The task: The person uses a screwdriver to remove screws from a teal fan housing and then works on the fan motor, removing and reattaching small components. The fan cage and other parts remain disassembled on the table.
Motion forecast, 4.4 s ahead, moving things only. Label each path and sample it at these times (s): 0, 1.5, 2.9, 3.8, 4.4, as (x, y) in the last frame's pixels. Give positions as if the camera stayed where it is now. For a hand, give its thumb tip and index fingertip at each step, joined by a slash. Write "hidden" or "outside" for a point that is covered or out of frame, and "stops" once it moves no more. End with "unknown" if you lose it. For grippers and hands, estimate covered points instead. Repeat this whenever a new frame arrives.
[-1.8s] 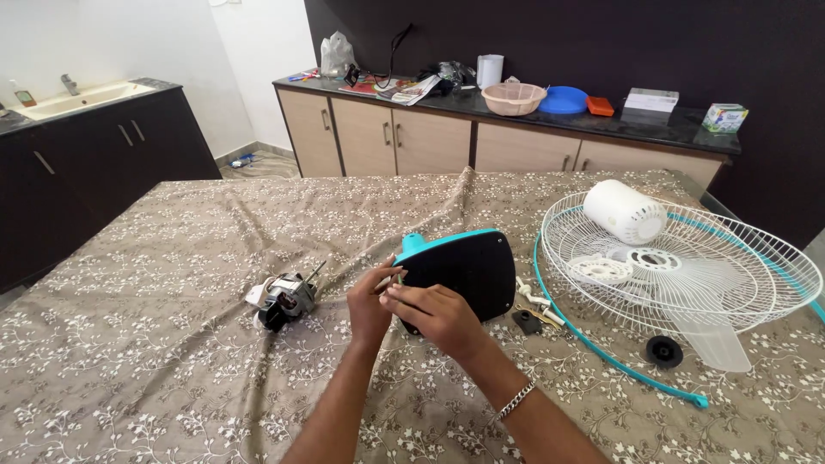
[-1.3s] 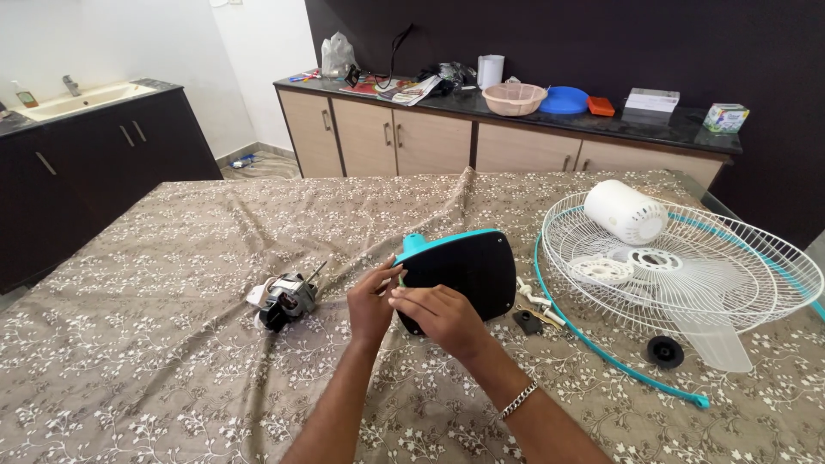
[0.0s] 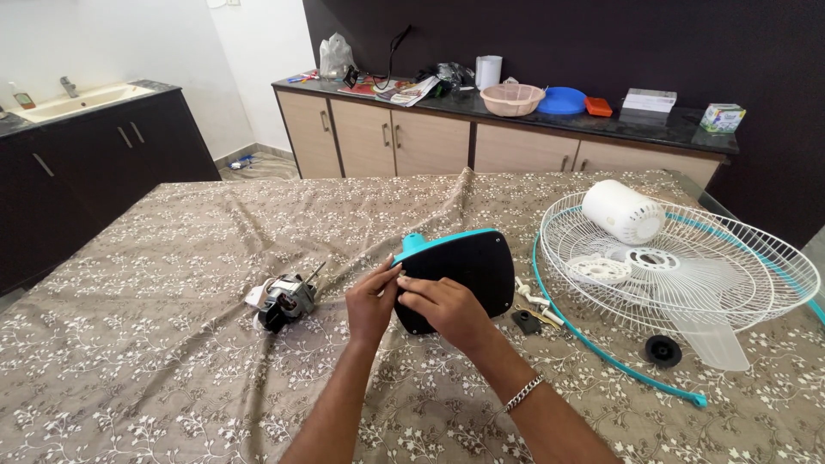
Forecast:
teal fan base with black bottom plate: (455, 276) (436, 265) (434, 262) (419, 279) (405, 286)
green screwdriver: (402, 276) (418, 274) (420, 274) (474, 263) (484, 298)
left hand: (396, 276)/(398, 262) (410, 280)/(386, 246) (415, 283)/(392, 247) (376, 276)/(364, 246) (353, 277)/(348, 256)
right hand: (411, 304)/(402, 293) (419, 279)/(435, 279) (424, 281)/(433, 288) (477, 255)/(464, 277) (449, 320)/(477, 306)

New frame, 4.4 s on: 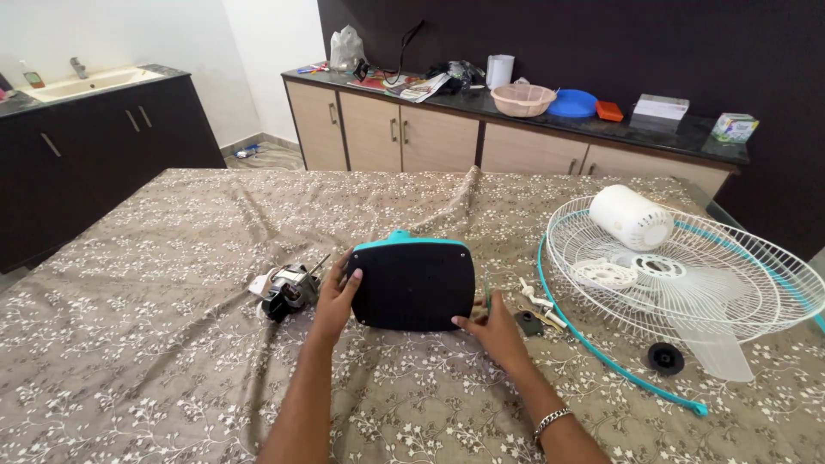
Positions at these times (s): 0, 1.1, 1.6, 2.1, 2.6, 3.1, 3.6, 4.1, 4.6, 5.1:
teal fan base with black bottom plate: (410, 282) (400, 286) (314, 301) (306, 299) (306, 299) (306, 299) (287, 286) (277, 287) stops
metal fan motor: (287, 291) (286, 288) (215, 234) (406, 231) (457, 298) (449, 300) (442, 298) (442, 298) (442, 305) (446, 309)
green screwdriver: (489, 298) (474, 299) (388, 314) (465, 304) (505, 319) hidden hidden hidden hidden hidden
left hand: (358, 271)/(355, 250) (305, 312)/(268, 273) (249, 256)/(184, 225) (420, 274)/(400, 208) (460, 339)/(461, 276) (445, 307)/(444, 266) (353, 287)/(348, 266) (396, 296)/(393, 280) (415, 291)/(410, 300) (432, 325)/(409, 291)
right hand: (452, 319)/(481, 306) (455, 313)/(470, 287) (370, 328)/(374, 316) (462, 312)/(467, 310) (502, 323)/(518, 300) (482, 314)/(475, 290) (481, 311)/(478, 309) (485, 302)/(490, 287) (472, 317)/(485, 302) (439, 348)/(465, 292)

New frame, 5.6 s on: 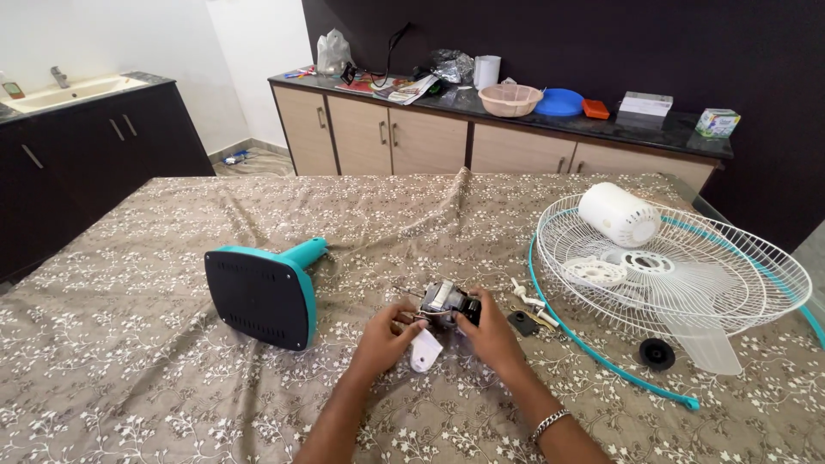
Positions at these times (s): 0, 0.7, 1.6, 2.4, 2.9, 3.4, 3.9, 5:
left hand: (423, 326)/(412, 308) (415, 315)/(400, 294) (439, 336)/(450, 301) (443, 332)/(438, 289) (445, 333)/(434, 292) (441, 328)/(433, 288) (441, 328)/(434, 289) (426, 333)/(424, 288)
right hand: (455, 315)/(472, 295) (450, 333)/(455, 316) (540, 309)/(534, 299) (554, 307)/(557, 309) (514, 329)/(511, 321) (562, 314)/(566, 313) (556, 339)/(554, 331) (545, 325)/(541, 325)

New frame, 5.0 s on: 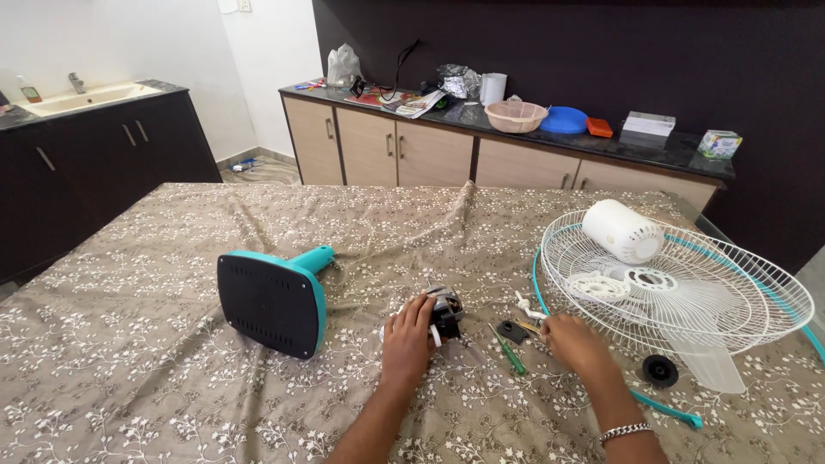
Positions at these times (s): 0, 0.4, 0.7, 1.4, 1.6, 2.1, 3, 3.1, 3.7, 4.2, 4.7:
green screwdriver: (508, 352) (508, 352) hidden hidden hidden hidden hidden hidden (498, 339) (482, 313) (476, 327)
right hand: (550, 338)/(546, 338) (492, 311)/(489, 299) (457, 314)/(457, 305) (449, 312)/(457, 308) (446, 318)/(453, 310) (448, 316)/(446, 310) (443, 313)/(451, 301) (448, 306)/(459, 299) (497, 340)/(502, 333) (482, 312)/(472, 294) (473, 333)/(476, 319)

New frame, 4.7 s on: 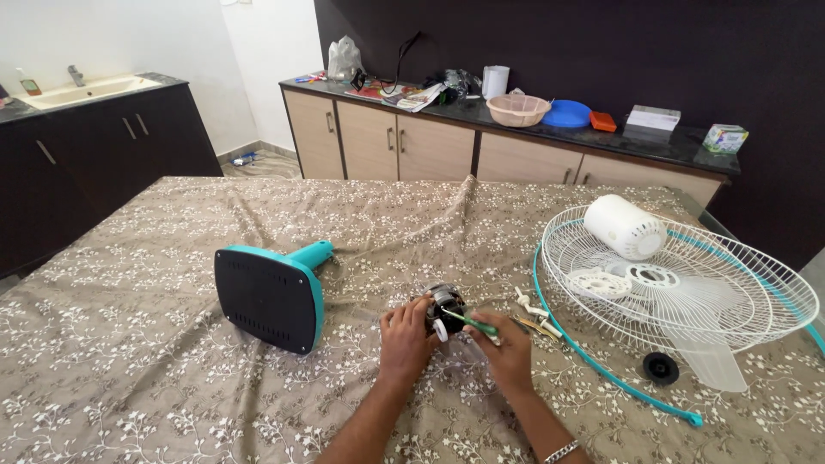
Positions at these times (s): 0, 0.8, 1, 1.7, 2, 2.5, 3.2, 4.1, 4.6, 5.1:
green screwdriver: (473, 324) (458, 343) (459, 346) (461, 328) (455, 331) (445, 317) stops
right hand: (470, 330)/(474, 315) (449, 349)/(457, 336) (448, 348)/(461, 336) (452, 331)/(460, 321) (447, 331)/(457, 319) (455, 334)/(453, 310) (448, 334)/(441, 320) (457, 339)/(444, 323) (456, 338)/(447, 322) (453, 338)/(448, 318)

